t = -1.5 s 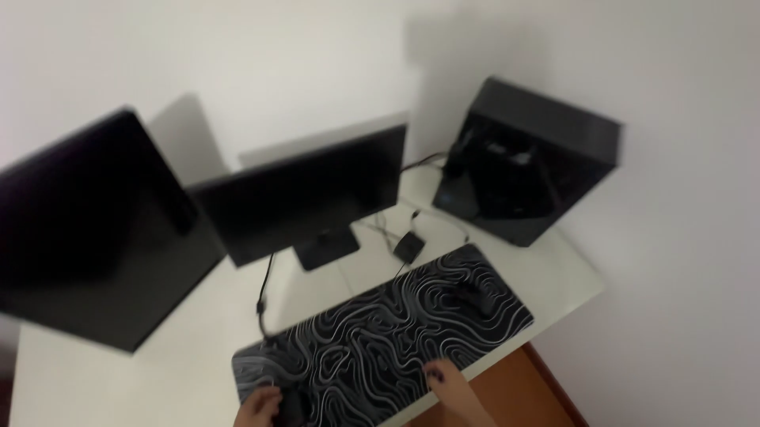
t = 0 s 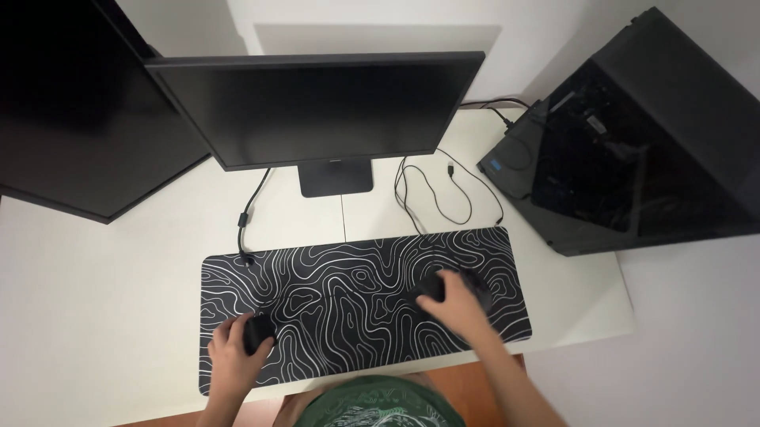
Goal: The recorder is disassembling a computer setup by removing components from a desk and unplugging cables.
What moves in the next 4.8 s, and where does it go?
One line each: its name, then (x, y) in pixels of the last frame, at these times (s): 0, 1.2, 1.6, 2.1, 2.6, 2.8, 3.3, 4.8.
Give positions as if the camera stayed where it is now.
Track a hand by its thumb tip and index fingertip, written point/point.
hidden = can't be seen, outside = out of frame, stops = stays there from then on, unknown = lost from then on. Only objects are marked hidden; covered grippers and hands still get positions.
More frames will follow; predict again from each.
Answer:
small black hub box with USB cable: (432, 287) (354, 342) (358, 343) (351, 339) stops
left hand: (271, 342)/(249, 314) (288, 292)/(294, 293) (253, 288)/(259, 309) (249, 329)/(256, 357) (229, 337)/(238, 362) (219, 338)/(227, 363) (238, 316)/(247, 331) (235, 268)/(224, 253)
right hand: (422, 301)/(442, 273) (347, 364)/(349, 322) (354, 362)/(360, 322) (347, 339)/(329, 287) (297, 292)/(307, 291) (317, 304)/(319, 293) (455, 339)/(458, 349) (409, 348)/(408, 337)

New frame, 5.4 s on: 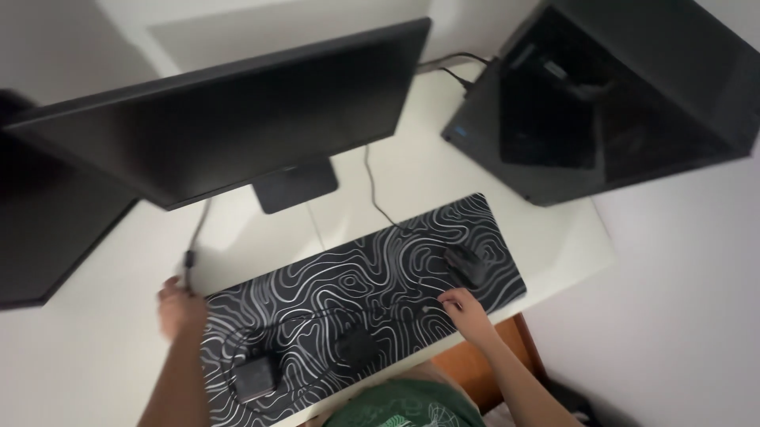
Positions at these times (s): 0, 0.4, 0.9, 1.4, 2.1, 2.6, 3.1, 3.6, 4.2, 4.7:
black wired mouse: (467, 264) (467, 264) (467, 264) (467, 264) (498, 265) (496, 267) (506, 268) stops
black HDMI cable with ferrite bead: (190, 259) (176, 255) (146, 248) stops
left hand: (193, 296)/(176, 279) (174, 297)/(163, 280) (143, 297)/(147, 292) (265, 311)/(255, 296) (447, 204)/(436, 187) (396, 274)/(394, 267) (258, 422)/(276, 410) (241, 422)/(250, 407) (242, 421)/(252, 407) (239, 425)/(257, 408)
right hand: (446, 305)/(442, 300) (482, 353)/(476, 345) (490, 383)/(487, 376) (461, 294)/(462, 256) (495, 280)/(495, 244) (503, 284)/(512, 259) (486, 294)/(468, 297) (485, 291)/(476, 291) (484, 294)/(476, 294) (482, 296)/(473, 298)

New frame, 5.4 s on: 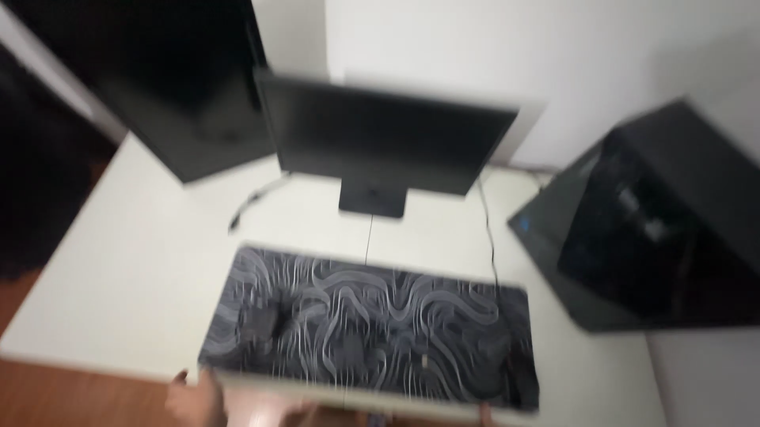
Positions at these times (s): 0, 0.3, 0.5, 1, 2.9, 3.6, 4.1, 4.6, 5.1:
black widescreen monitor on square stand: (382, 136) (382, 136) (382, 136) (375, 139) (397, 187) (425, 222) stops
VGA cable with blue plug: hidden hidden hidden hidden (412, 137) (414, 155) (426, 165) (415, 165) (416, 163)
left hand: (208, 365)/(191, 373) (250, 266)/(249, 260) (313, 219)/(319, 217) (363, 189)/(368, 184) unknown

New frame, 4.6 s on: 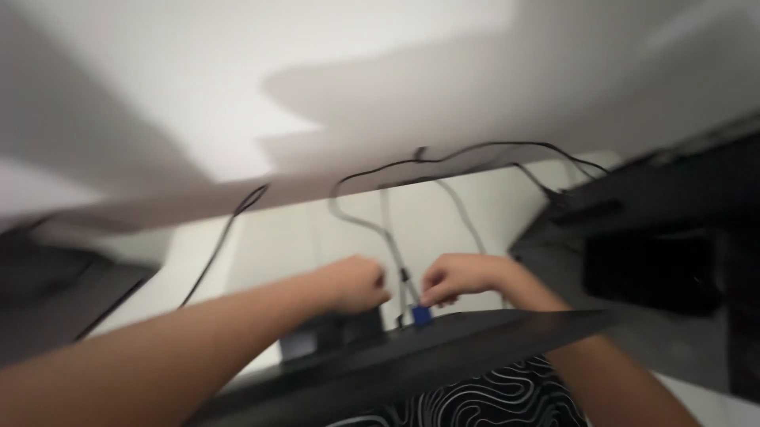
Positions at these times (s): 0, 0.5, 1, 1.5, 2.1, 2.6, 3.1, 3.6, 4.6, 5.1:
black widescreen monitor on square stand: (410, 362) (410, 362) (410, 362) (410, 362) (426, 350) (426, 321) stops
left hand: (388, 296)/(377, 290) (410, 306)/(408, 308) (410, 304)/(408, 306) (421, 304)/(410, 316) (424, 310)/(415, 321) (423, 314)/(412, 321) (423, 314)/(409, 323) (421, 318)/(411, 318) (408, 309)/(408, 311) (406, 312)/(410, 310)
right hand: (425, 302)/(436, 303) (425, 299)/(433, 303) (426, 299)/(431, 302) (436, 299)/(435, 303) (508, 328)/(481, 323) (543, 295)/(479, 298) (425, 308)/(431, 315) (432, 306)/(428, 308) (435, 288)/(424, 282) (438, 294)/(430, 292)

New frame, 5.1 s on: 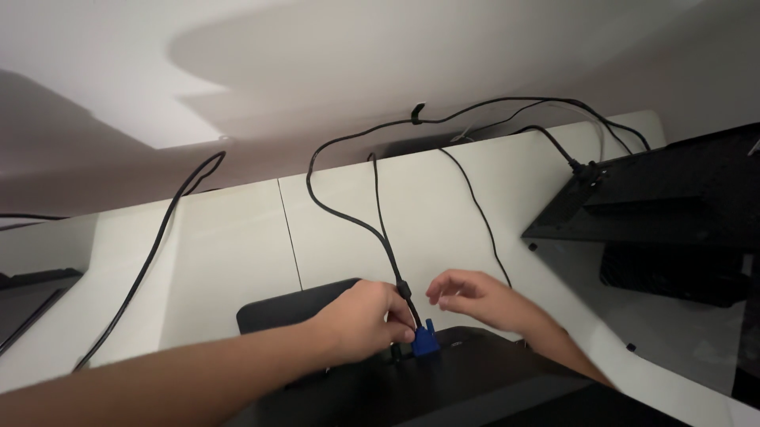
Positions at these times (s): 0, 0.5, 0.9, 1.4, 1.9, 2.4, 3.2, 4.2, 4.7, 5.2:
black widescreen monitor on square stand: (427, 389) (427, 389) (427, 389) (427, 389) (427, 389) (427, 389) (427, 389) (457, 396) (428, 391) (454, 422)
VGA cable with blue plug: (362, 224) (363, 225) (364, 225) (363, 223) (362, 221) (365, 216) (365, 221) (348, 226) (342, 177) (424, 207)
left hand: (406, 341)/(410, 334) (421, 338)/(404, 344) (417, 331)/(409, 336) (417, 329)/(407, 333) (419, 325)/(404, 333) (422, 320)/(396, 335) (450, 339)/(445, 318) (423, 344)/(423, 336) (405, 301)/(407, 293) (542, 345)/(577, 341)
right hand: (442, 303)/(431, 299) (487, 277)/(479, 275) (475, 312)/(468, 306) (466, 296)/(450, 298) (464, 291)/(451, 296) (468, 292)/(454, 295) (465, 297)/(455, 301) (534, 343)/(501, 335) (522, 351)/(502, 344) (553, 300)/(525, 291)

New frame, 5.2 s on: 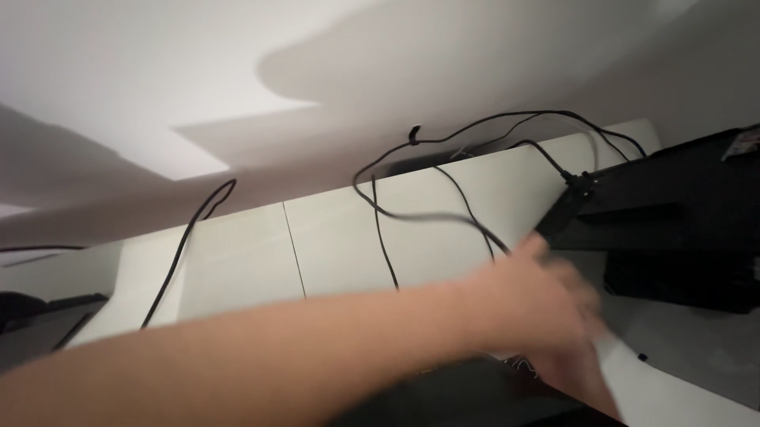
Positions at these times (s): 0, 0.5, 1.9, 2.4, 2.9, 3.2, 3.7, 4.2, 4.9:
black widescreen monitor on square stand: (439, 401) (439, 401) (392, 416) (399, 415) (406, 419) (409, 417) (412, 423) (448, 415) (379, 420)
VGA cable with blue plug: (422, 217) (444, 231) (411, 245) stops
thin black monitor power cable: (384, 249) (384, 249) (390, 264) (393, 264) (394, 264) (398, 265) (377, 213) (361, 193) (458, 249)
left hand: (535, 342)/(569, 337) (520, 350)/(538, 347) (387, 369)/(398, 371) (389, 367)/(402, 370) (396, 365)/(404, 369) (398, 364)/(405, 368) (374, 288)/(399, 258) (395, 234)/(408, 222) (466, 304)/(478, 295)
right hand: (552, 301)/(526, 294) (624, 330)/(597, 311) (613, 391)/(564, 373) (606, 395)/(564, 374) (607, 393)/(563, 373) (606, 395)/(561, 371) (589, 393)/(554, 370) (552, 409)/(521, 380) (485, 322)/(481, 307)

